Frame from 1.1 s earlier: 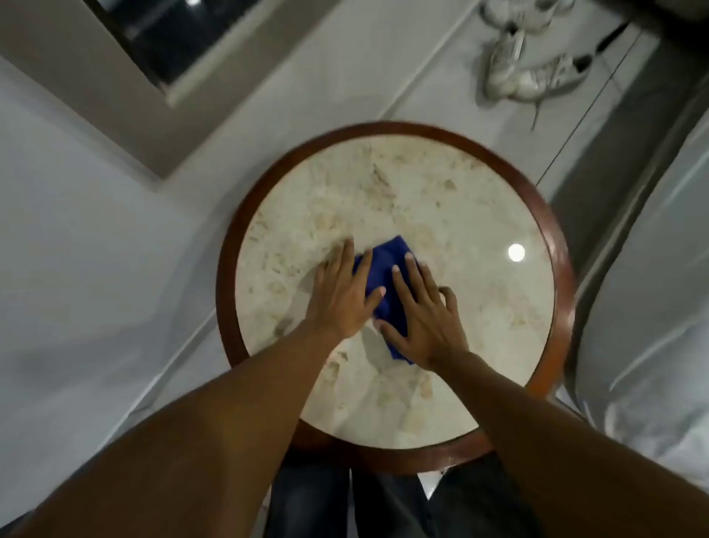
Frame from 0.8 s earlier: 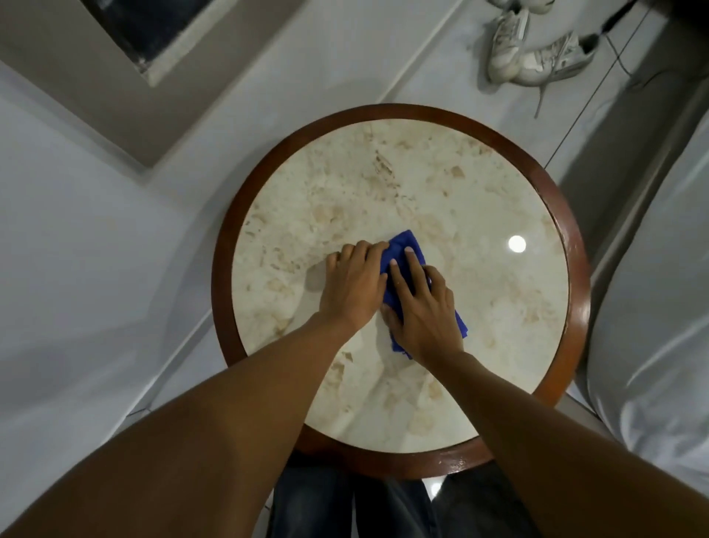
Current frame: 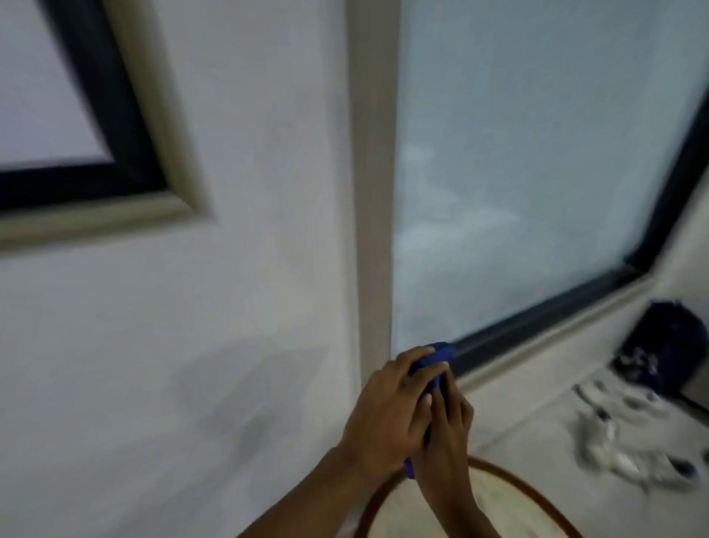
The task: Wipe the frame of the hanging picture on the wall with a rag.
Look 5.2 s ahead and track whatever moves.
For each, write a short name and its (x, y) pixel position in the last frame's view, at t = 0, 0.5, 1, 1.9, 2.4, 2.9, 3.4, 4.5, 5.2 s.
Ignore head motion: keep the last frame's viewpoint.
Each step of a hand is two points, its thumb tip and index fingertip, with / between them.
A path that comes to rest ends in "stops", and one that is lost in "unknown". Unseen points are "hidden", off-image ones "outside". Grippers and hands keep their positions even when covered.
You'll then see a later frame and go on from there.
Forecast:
blue rag: (429, 394) outside outside outside outside outside outside (119, 121) outside
left hand: (425, 382)/(437, 351) outside outside outside outside outside outside outside outside
right hand: (410, 392)/(424, 353) (123, 1)/outside outside (76, 72)/outside outside outside outside (146, 172)/(117, 76) outside

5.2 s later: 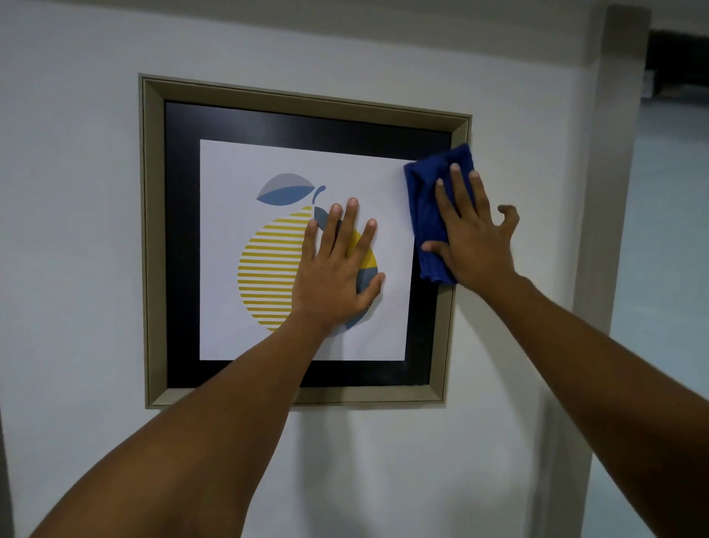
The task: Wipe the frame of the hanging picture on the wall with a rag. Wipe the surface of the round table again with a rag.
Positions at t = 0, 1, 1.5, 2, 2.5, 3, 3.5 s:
blue rag: (439, 211) (427, 275) (429, 260) (407, 348) (423, 344) (517, 464) outside
left hand: (381, 271)/(367, 217) (382, 272)/(368, 217) (382, 271)/(368, 217) (382, 272)/(368, 218) (381, 272)/(369, 217) (524, 446)/(526, 418) outside
right hand: (423, 246)/(442, 185) (417, 293)/(433, 240) (410, 295)/(436, 229) (375, 384)/(413, 320) (424, 384)/(428, 324) (515, 479)/(523, 442) outside

